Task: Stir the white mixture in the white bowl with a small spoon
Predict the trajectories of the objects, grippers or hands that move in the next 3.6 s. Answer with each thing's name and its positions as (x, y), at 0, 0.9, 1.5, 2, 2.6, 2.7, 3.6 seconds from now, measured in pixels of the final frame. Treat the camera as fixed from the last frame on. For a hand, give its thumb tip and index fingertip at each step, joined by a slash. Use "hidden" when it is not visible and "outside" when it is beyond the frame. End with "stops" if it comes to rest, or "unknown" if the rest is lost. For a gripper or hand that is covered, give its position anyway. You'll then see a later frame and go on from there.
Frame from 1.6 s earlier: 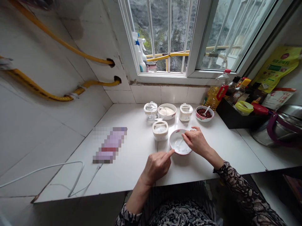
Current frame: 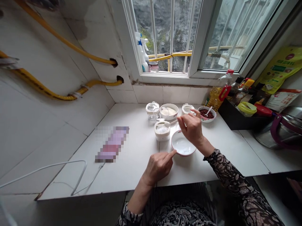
small translucent white plastic spoon: (172, 122) (183, 141) (183, 138) (182, 133) (165, 124) (166, 124) (181, 140)
right hand: (177, 118)/(178, 125) (187, 133)/(191, 141) (187, 130)/(191, 139) (188, 125)/(192, 135) (172, 124)/(173, 128) (174, 123)/(174, 126) (185, 132)/(188, 140)

